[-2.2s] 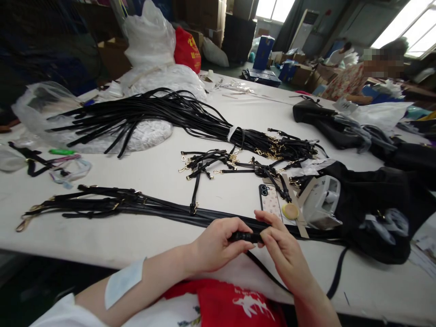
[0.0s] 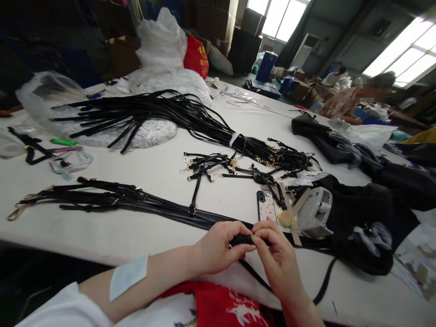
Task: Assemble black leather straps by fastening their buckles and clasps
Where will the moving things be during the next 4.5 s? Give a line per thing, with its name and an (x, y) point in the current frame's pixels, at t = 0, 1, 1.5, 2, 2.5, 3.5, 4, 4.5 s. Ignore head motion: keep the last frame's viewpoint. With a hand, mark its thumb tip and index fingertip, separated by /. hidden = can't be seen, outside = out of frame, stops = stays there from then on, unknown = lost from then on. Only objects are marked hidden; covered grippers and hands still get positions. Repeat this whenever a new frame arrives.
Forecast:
black leather strap with gold buckle: (247, 241) (251, 241) (231, 242) (230, 240) (231, 244) (228, 237) (229, 230) (233, 233)
left hand: (252, 248)/(252, 242) (235, 230)/(220, 242) (222, 260)/(220, 243) (221, 247)/(226, 240) (236, 255)/(235, 246) (224, 241)/(223, 238) (160, 203)/(145, 205) (157, 195)/(152, 193)
right hand: (257, 237)/(255, 247) (255, 247)/(261, 245) (242, 243)/(236, 245) (236, 238)/(243, 257) (234, 243)/(240, 262) (228, 242)/(231, 248) unknown

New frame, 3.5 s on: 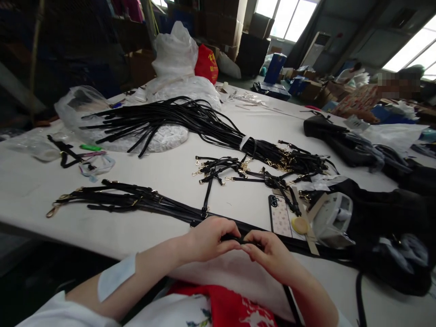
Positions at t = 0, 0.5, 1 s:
left hand: (238, 245)/(237, 242) (176, 205)/(162, 206) (172, 197)/(167, 195)

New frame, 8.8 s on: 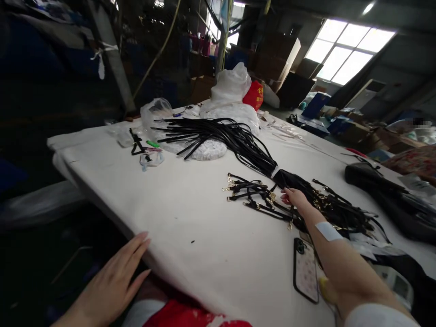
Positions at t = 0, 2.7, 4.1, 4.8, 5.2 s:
long black leather strap: hidden (314, 310) (309, 304) (334, 318) outside
short black strap with buckle and clasp: hidden hidden (242, 198) (246, 232) (245, 244)
left hand: (145, 271)/(152, 243) (227, 254)/(217, 256) (238, 202)/(237, 201) (260, 244)/(253, 242) (271, 259)/(267, 257)
right hand: (278, 191)/(279, 193) outside (248, 276)/(246, 278) (271, 264)/(264, 274) (273, 264)/(266, 271)

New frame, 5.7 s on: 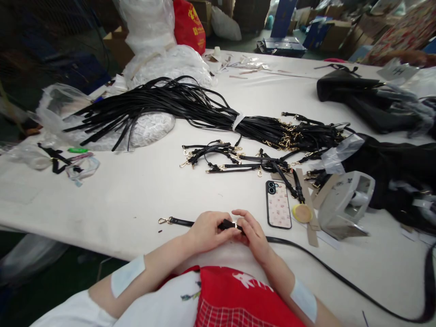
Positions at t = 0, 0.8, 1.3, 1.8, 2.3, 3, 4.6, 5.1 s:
long black leather strap: (313, 256) (321, 262) (316, 259) (311, 247) (337, 262) (307, 262) (304, 258) (229, 233)
short black strap with buckle and clasp: (199, 224) (195, 229) (195, 229) (194, 230) (200, 233) (196, 238) (203, 238) (186, 238)
left hand: (237, 231)/(229, 233) (229, 227)/(231, 233) (234, 224)/(232, 230) (233, 225)/(230, 231) (241, 234)/(239, 235) (237, 243)/(238, 239) (245, 247)/(240, 240) (240, 243)/(230, 235)
right hand: (241, 221)/(233, 214) (254, 225)/(247, 227) (252, 222)/(246, 223) (245, 227)/(238, 227) (270, 224)/(263, 207) (247, 224)/(249, 240) (246, 234)/(245, 245) unknown

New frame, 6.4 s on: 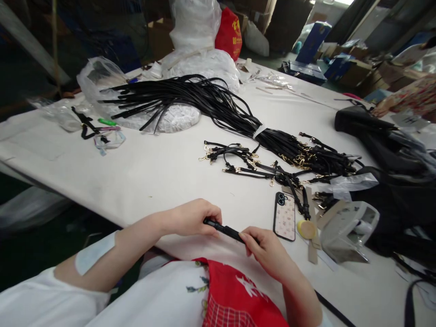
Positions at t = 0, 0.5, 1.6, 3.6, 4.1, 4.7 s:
long black leather strap: (235, 234) (240, 234) (243, 245) hidden (238, 224) (225, 216)
short black strap with buckle and clasp: (208, 221) (224, 226) (229, 237) hidden (163, 171) (151, 158)
left hand: (217, 235)/(221, 231) (239, 243)/(238, 236) (245, 259)/(244, 245) unknown
right hand: (241, 233)/(242, 249) (244, 234)/(247, 252) (244, 246)/(254, 262) unknown

